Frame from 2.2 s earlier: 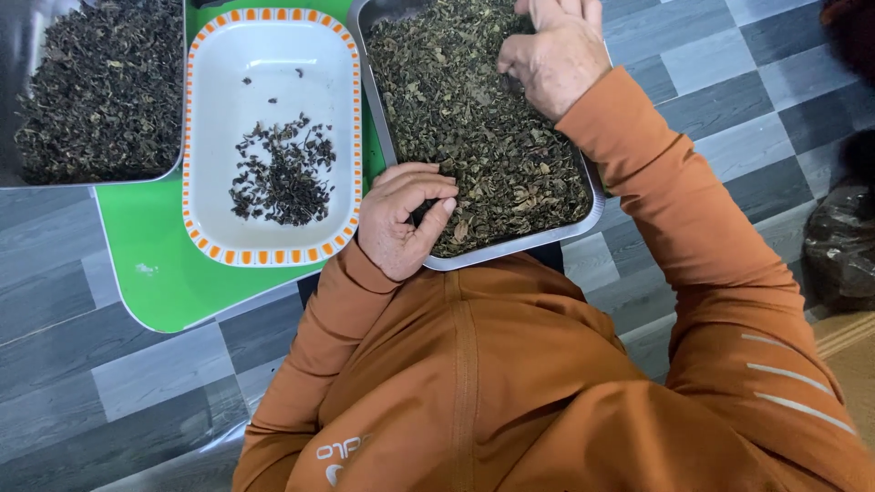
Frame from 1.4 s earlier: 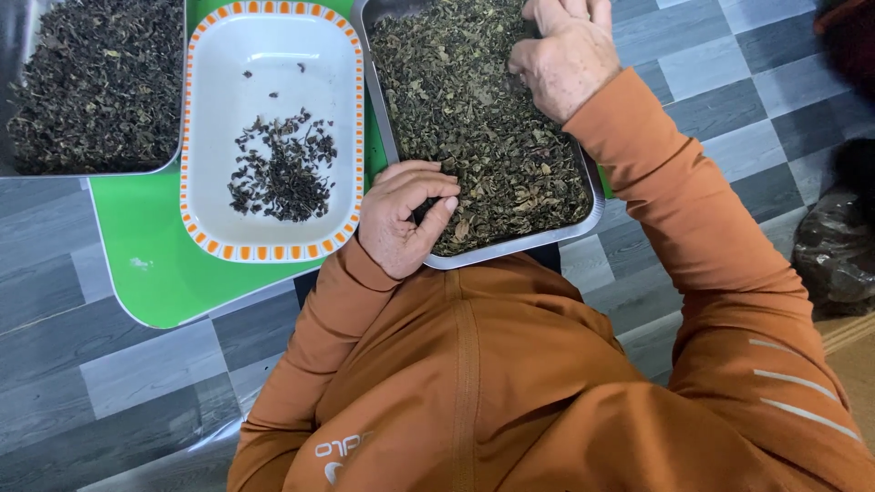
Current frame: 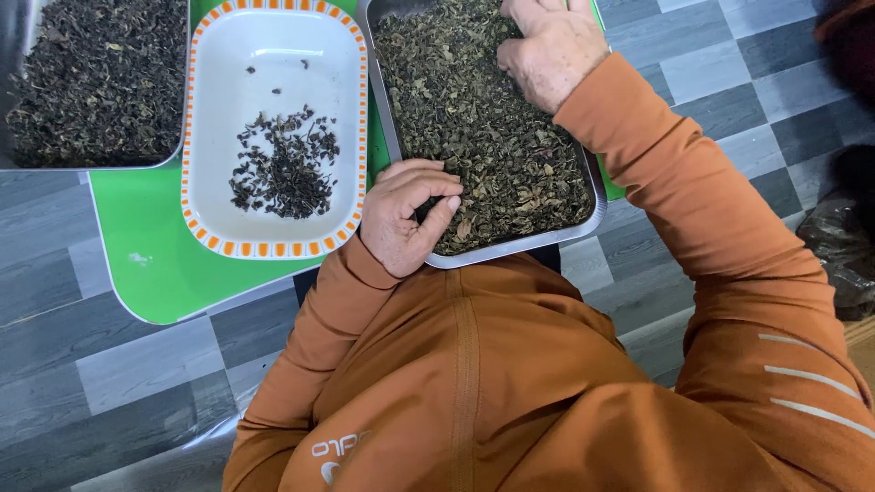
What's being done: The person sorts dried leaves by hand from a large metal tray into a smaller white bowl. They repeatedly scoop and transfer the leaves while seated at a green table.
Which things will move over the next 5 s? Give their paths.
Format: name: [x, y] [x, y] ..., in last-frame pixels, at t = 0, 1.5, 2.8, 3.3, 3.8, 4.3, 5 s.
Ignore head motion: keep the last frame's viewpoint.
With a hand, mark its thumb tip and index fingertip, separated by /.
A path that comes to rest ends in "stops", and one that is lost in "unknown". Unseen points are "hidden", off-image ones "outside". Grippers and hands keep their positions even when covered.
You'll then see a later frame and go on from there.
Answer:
right hand: [505, 67]/[506, 59] [307, 113]/[307, 115] [562, 68]/[544, 62] [534, 61]/[503, 56] [528, 56]/[516, 76] [521, 104]/[514, 110] [519, 61]/[514, 69]

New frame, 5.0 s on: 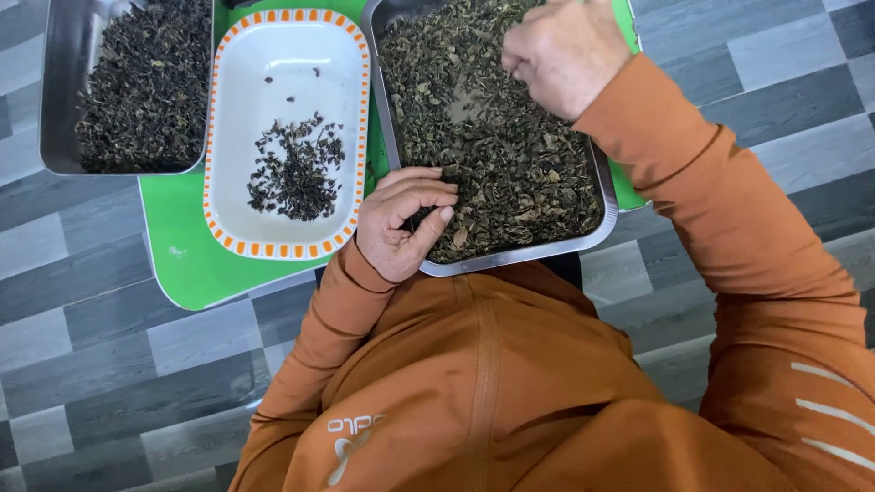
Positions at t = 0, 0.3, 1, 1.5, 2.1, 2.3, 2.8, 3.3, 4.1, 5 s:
left hand: [449, 215]/[451, 204] [448, 215]/[450, 204] [446, 215]/[448, 206] [445, 215]/[447, 207] [442, 216]/[444, 207] [442, 216]/[444, 207] [439, 217]/[441, 208] [432, 217]/[433, 208] [441, 218]/[441, 208] [446, 218]/[448, 207]
right hand: [521, 59]/[515, 67] [483, 77]/[479, 79] [470, 97]/[464, 100] [458, 105]/[468, 99] [474, 100]/[473, 99] [463, 107]/[469, 103] [449, 109]/[454, 102] [336, 105]/[344, 117] [493, 119]/[480, 129] [465, 96]/[433, 91]

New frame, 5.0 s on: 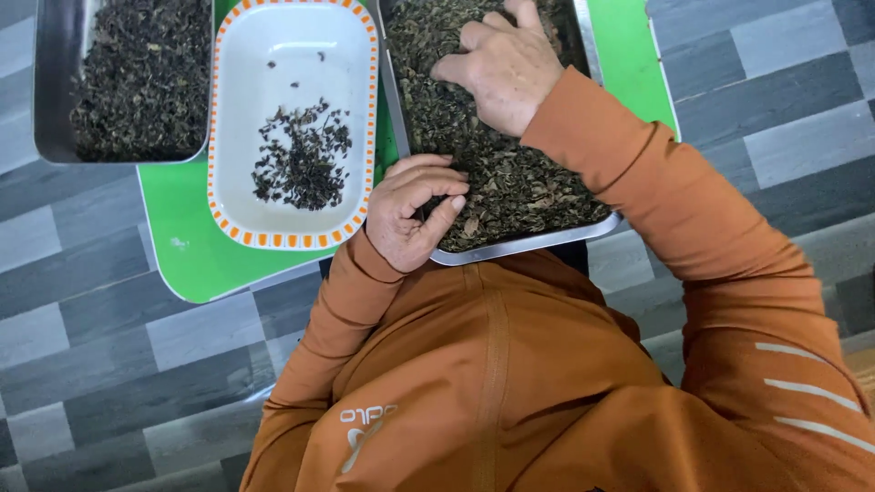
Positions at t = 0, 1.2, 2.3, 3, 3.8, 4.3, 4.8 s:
small dark dried leaf piece: hidden [463, 82] [469, 67] [330, 116] hidden hidden hidden
right hand: [477, 80]/[444, 74] [478, 82]/[459, 77] [479, 66]/[468, 66] [351, 101]/[345, 88] [484, 87]/[457, 78] [529, 65]/[490, 63] [515, 71]/[509, 67]

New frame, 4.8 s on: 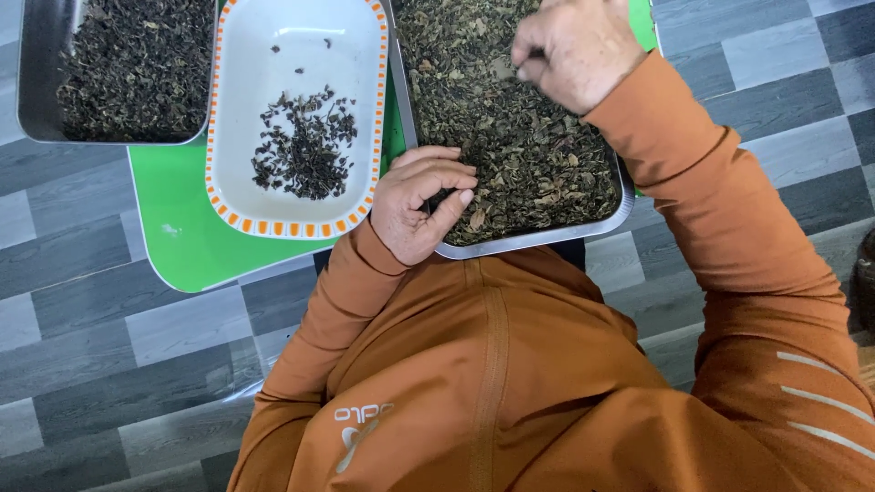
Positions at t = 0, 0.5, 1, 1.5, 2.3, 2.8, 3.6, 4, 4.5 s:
small dark dried leaf piece: hidden hidden hidden hidden [500, 42] [505, 46] [410, 57] hidden hidden
right hand: [525, 66]/[520, 61] [528, 37]/[534, 45] [571, 47]/[543, 62] [495, 69]/[493, 79] [507, 39]/[499, 39] [517, 40]/[498, 35] [421, 61]/[411, 48] [375, 40]/[372, 37] [534, 75]/[503, 102]

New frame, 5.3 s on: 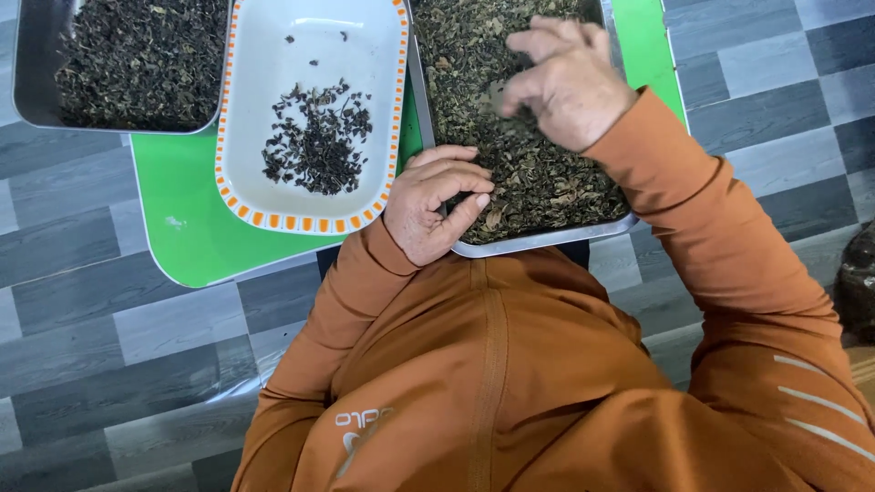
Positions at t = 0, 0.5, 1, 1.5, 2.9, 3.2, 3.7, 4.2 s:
right hand: [534, 106]/[505, 121] [507, 92]/[458, 88] [513, 111]/[464, 118] [522, 93]/[477, 87] [519, 86]/[471, 75] [523, 75]/[471, 59] [519, 77]/[478, 70] [509, 52]/[503, 63]

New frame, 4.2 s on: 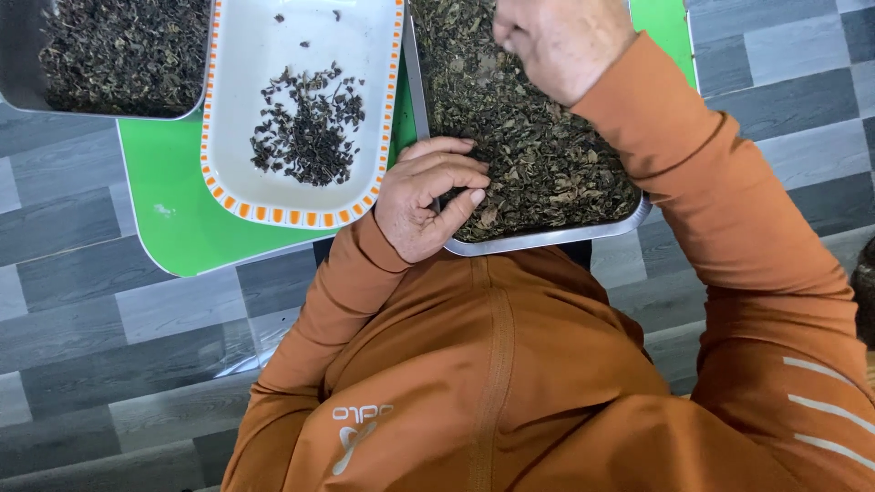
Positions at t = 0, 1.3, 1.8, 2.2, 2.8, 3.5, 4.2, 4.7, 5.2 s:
right hand: [516, 29]/[510, 42] [544, 29]/[532, 40] [525, 26]/[515, 34] [518, 33]/[510, 45] [486, 60]/[489, 59] [493, 52]/[490, 48] [460, 70]/[469, 63] [477, 59]/[470, 61] [453, 72]/[458, 64]

